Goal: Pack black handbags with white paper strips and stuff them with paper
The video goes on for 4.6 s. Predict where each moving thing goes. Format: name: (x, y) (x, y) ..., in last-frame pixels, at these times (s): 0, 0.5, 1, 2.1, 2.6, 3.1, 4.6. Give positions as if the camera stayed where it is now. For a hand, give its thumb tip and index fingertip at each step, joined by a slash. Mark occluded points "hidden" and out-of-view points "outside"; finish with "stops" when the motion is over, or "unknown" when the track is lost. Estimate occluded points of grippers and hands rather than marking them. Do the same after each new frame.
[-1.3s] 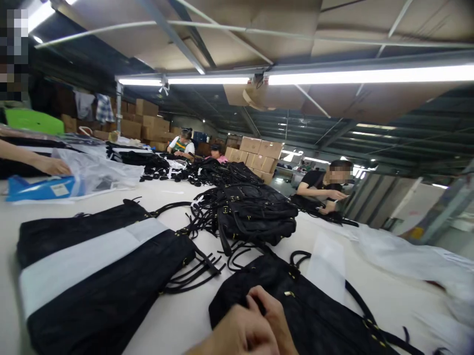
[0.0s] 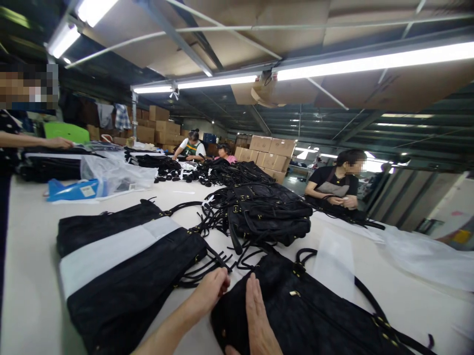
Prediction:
black handbag: (315, 323) (310, 321) (310, 322) (308, 316) (311, 320) (322, 325) (334, 324)
left hand: (233, 276)/(231, 288) (231, 314)/(246, 304) (221, 335)/(232, 305) (217, 318)/(230, 316) (229, 318)/(235, 313) (241, 299)/(249, 278) outside
right hand: (238, 342)/(249, 285) (246, 333)/(250, 287) (265, 328)/(267, 276) unknown

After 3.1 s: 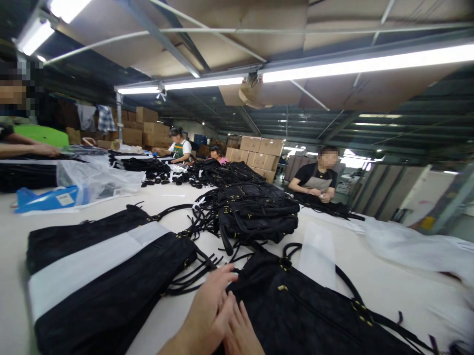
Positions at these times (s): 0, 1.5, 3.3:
black handbag: (307, 318) (319, 315) hidden
white paper strip: (318, 256) (318, 256) (323, 244)
left hand: (230, 300)/(238, 278) outside unknown
right hand: (221, 340)/(209, 302) (244, 270)/(244, 256) (327, 260)/(324, 259)

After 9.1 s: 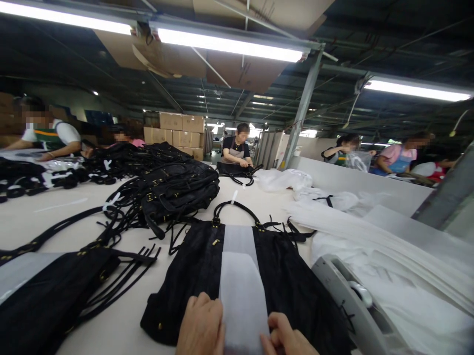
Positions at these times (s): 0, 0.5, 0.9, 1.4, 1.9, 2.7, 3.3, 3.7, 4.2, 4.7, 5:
black handbag: (241, 282) (239, 274) (237, 268) (236, 276) stops
white paper strip: (241, 286) (238, 274) (236, 265) (237, 274) (238, 271) (237, 266) (239, 268) (239, 270) (234, 262) stops
piece of clear tape: hidden hidden hidden hidden hidden hidden outside (319, 301) (243, 256) stops

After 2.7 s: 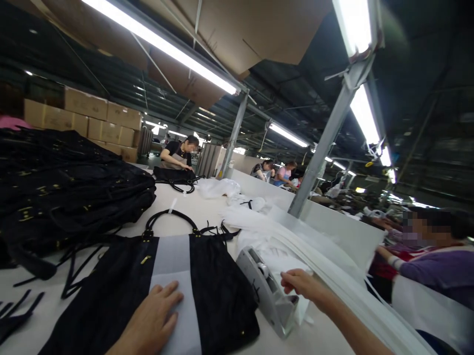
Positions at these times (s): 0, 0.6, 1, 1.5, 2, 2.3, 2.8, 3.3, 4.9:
piece of clear tape: hidden (305, 308) (241, 288) (180, 269) stops
left hand: (172, 315)/(184, 299) (174, 313)/(185, 296) (176, 320)/(186, 299) (178, 325)/(184, 302) (177, 324)/(188, 295) (181, 324)/(189, 290) (176, 323)/(187, 292) (175, 323)/(185, 296) (173, 320)/(171, 298)
right hand: (282, 272)/(284, 287) (304, 305)/(307, 315) unknown

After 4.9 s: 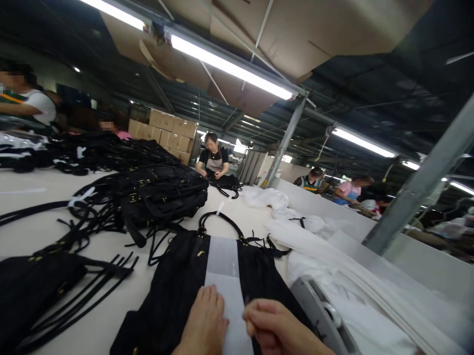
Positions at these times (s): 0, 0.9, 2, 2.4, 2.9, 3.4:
black handbag: (221, 297) (221, 297) (221, 297) (221, 297) (223, 287) (225, 281)
piece of clear tape: (247, 305) (211, 271) (212, 273) (211, 278) (212, 270) (212, 270)
left hand: (226, 319)/(223, 296) (228, 322)/(222, 300) (227, 322)/(222, 298) (226, 323)/(220, 299) (154, 266)/(156, 279) (147, 290)/(139, 323)
right hand: (237, 301)/(236, 307) (212, 264)/(212, 267) (213, 265)/(218, 255) (213, 270)/(216, 255) (183, 283)/(178, 286) (167, 321)/(158, 296)

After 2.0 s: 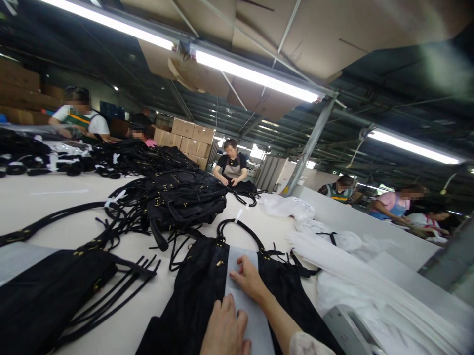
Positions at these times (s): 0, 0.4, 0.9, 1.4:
left hand: (248, 344)/(241, 314) (247, 345)/(240, 316) (177, 274)/(178, 287) (169, 298)/(160, 332)
right hand: (231, 276)/(236, 265) (231, 282)/(234, 266) (203, 294)/(197, 295) (185, 331)/(178, 304)

